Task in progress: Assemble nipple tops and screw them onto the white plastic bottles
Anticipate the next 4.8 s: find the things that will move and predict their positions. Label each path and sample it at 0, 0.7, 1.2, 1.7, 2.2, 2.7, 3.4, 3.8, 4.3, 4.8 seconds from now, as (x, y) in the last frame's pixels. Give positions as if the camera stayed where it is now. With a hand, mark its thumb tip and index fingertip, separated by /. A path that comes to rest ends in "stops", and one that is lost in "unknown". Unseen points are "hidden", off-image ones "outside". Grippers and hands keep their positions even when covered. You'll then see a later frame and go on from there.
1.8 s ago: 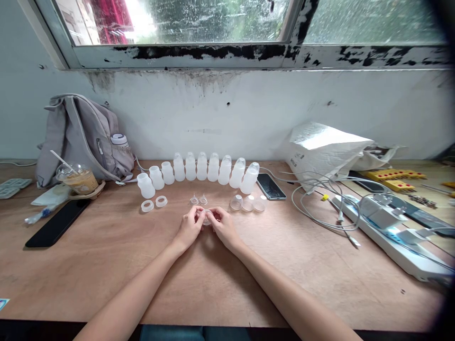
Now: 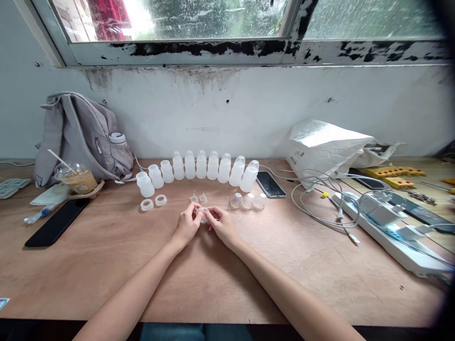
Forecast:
white plastic bottle: (167, 171) (167, 171) (167, 171) (167, 171) (167, 171) (167, 171) (167, 171) (167, 171) (184, 205) (193, 207)
white screw ring: (203, 216) (208, 214) (210, 215) (206, 217) (199, 211) (200, 215) (204, 207) (206, 206) (210, 202) (213, 202)
clear silicone nipple: (204, 217) (209, 216) (210, 217) (206, 218) (204, 213) (204, 214) (209, 207) (211, 206) (215, 203) (218, 203)
left hand: (203, 211)/(203, 212) (206, 218)/(211, 213) (208, 217)/(211, 212) (206, 213)/(207, 214) (203, 210)/(203, 207) (202, 204)/(203, 212) (182, 183)/(178, 174) (171, 173)/(169, 170) (186, 202)/(186, 200) (199, 216)/(190, 195)
right hand: (205, 211)/(203, 213) (211, 214)/(213, 216) (211, 212)/(213, 213) (209, 213)/(212, 218) (209, 208)/(207, 214) (208, 211)/(209, 219) (215, 206)/(214, 212) (216, 205)/(216, 211) (219, 202)/(218, 207) (223, 201)/(221, 206)

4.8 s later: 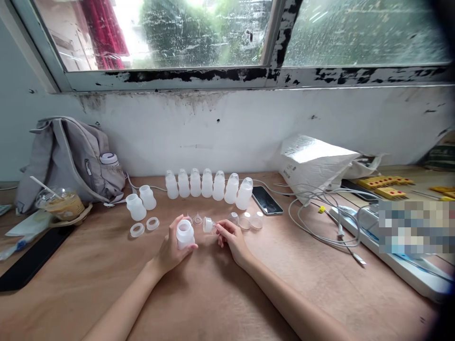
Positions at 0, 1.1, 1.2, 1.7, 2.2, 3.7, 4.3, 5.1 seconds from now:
white plastic bottle: (186, 235) (193, 237) (193, 237) (195, 242) (195, 242) (195, 241) (192, 238) (194, 242)
white screw ring: (208, 225) (207, 233) (207, 233) (209, 238) (208, 239) (209, 235) (205, 231) (209, 235)
clear silicone nipple: (213, 226) (213, 233) (213, 233) (215, 238) (214, 239) (214, 234) (210, 227) (215, 233)
clear plastic bottle cap: (233, 219) (233, 219) (233, 219) (233, 219) (233, 219) (233, 219) (229, 218) (219, 232)
left hand: (193, 242)/(183, 219) (192, 242)/(196, 230) (192, 242)/(196, 231) (194, 245)/(199, 234) (196, 246)/(200, 235) (199, 248)/(200, 229) (198, 247)/(195, 225) (199, 250)/(200, 230)
right hand: (217, 225)/(217, 229) (218, 230)/(217, 233) (218, 229)/(217, 233) (218, 227)/(226, 245) (217, 230)/(224, 245) (216, 229)/(213, 225) (232, 216)/(234, 213) (222, 227)/(219, 225)

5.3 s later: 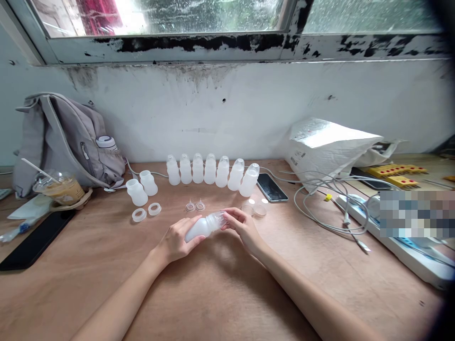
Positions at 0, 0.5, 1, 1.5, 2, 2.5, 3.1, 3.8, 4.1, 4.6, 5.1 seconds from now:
white plastic bottle: (198, 229) (198, 231) (203, 225) (202, 222) (203, 220) (166, 179) (161, 177) stops
white screw ring: (212, 223) (212, 224) (214, 217) (201, 209) (202, 208) (162, 167) hidden hidden hidden (158, 166) (158, 166)
clear silicone nipple: (219, 220) (218, 222) (219, 212) (202, 203) (202, 202) hidden hidden hidden hidden hidden hidden
clear plastic bottle cap: (220, 220) (218, 222) (219, 213) (201, 204) (202, 203) (160, 163) stops
left hand: (202, 237)/(203, 217) (203, 237)/(203, 219) (203, 229)/(204, 209) (203, 227)/(202, 217) (204, 212)/(202, 196) (165, 164)/(160, 159) (162, 162)/(156, 159) (160, 163)/(156, 158) (167, 169)/(165, 163) (175, 215)/(176, 206) (169, 214)/(171, 206)
right hand: (225, 215)/(221, 213) (222, 218)/(218, 216) (227, 212)/(220, 204) (227, 213)/(219, 207) (223, 216)/(216, 213) (221, 218)/(216, 217) (220, 218)/(216, 220) (219, 219)/(215, 221) (218, 219)/(215, 221) (218, 219)/(216, 222) (202, 208)/(200, 204)

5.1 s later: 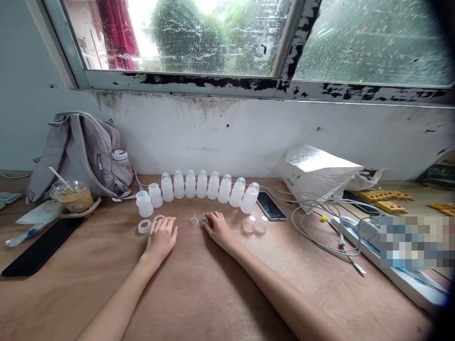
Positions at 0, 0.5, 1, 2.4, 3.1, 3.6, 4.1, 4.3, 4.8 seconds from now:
white screw ring: (159, 219) (176, 227) (196, 238) (208, 245) (215, 239) (216, 244) stops
clear silicone nipple: (203, 222) (208, 247) (210, 246) (210, 245) (216, 240) (218, 244) stops
left hand: (175, 226)/(176, 219) (166, 224)/(166, 218) (193, 242)/(199, 239) (212, 253)/(212, 237) (214, 233)/(213, 233) (217, 242)/(217, 240) (216, 242)/(217, 237) (215, 243)/(217, 239) (218, 248)/(220, 238)
right hand: (205, 223)/(204, 219) (213, 248)/(210, 242) (219, 243)/(215, 236) (221, 242)/(215, 240) (219, 239)/(219, 239) (218, 238)/(217, 241) (217, 240)/(218, 241) (217, 240)/(219, 243) (218, 240)/(223, 244)

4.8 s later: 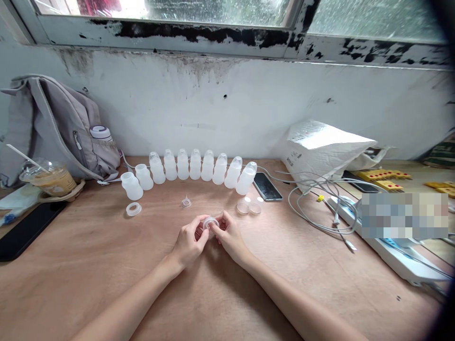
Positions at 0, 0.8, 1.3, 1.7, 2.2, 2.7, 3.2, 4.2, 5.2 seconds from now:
white plastic bottle: (144, 177) (144, 177) (144, 177) (144, 177) (144, 177) (144, 177) (144, 177) (178, 207) (191, 224)
white screw ring: (210, 225) (214, 227) (212, 223) (203, 227) (200, 224) (197, 225) (205, 213) (206, 211) (205, 219)
clear silicone nipple: (210, 226) (215, 228) (212, 224) (204, 227) (203, 227) (200, 227) (210, 215) (211, 214) (212, 218)
left hand: (209, 230)/(212, 219) (211, 236)/(215, 224) (212, 228)/(212, 218) (205, 222)/(205, 221) (203, 217)/(204, 225) (203, 217)/(199, 229) (155, 177)/(141, 163) (188, 213)/(177, 193) (197, 231)/(197, 210)
right hand: (210, 222)/(215, 225) (215, 226)/(216, 224) (213, 220)/(212, 221) (211, 222)/(204, 221) (206, 228)/(207, 235) (203, 230)/(206, 239) (214, 215)/(216, 224) (215, 215)/(214, 220) (217, 216)/(214, 216)

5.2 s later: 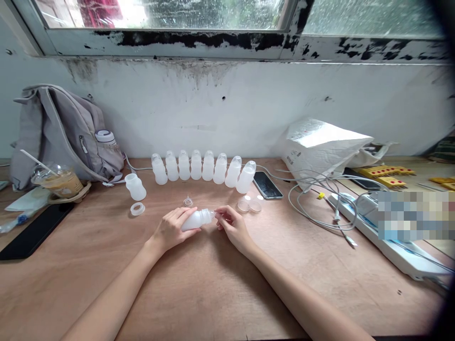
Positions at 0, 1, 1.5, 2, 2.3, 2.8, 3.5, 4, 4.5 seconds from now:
white plastic bottle: (192, 221) (194, 225) (195, 224) (198, 229) (202, 230) (207, 250) (205, 233) (202, 229) (199, 228)
white screw ring: (206, 217) (208, 222) (207, 220) (212, 223) (216, 224) (223, 230) (214, 218) (211, 216) (209, 215)
clear silicone nipple: (213, 216) (214, 222) (214, 217) (218, 219) (223, 222) (227, 224) (218, 212) (214, 209) (213, 207)
left hand: (198, 229)/(199, 209) (201, 235)/(202, 214) (203, 232)/(201, 214) (209, 240)/(208, 225) (214, 243)/(215, 222) (221, 252)/(223, 247) (218, 240)/(213, 227) (216, 236)/(209, 224) (214, 234)/(208, 222)
right hand: (217, 214)/(215, 214) (216, 215)/(222, 225) (210, 225)/(207, 213) (209, 228)/(208, 216) (210, 226)/(219, 225) (214, 224)/(220, 231) (223, 212)/(219, 208) (245, 200)/(241, 195) (238, 203)/(241, 197)

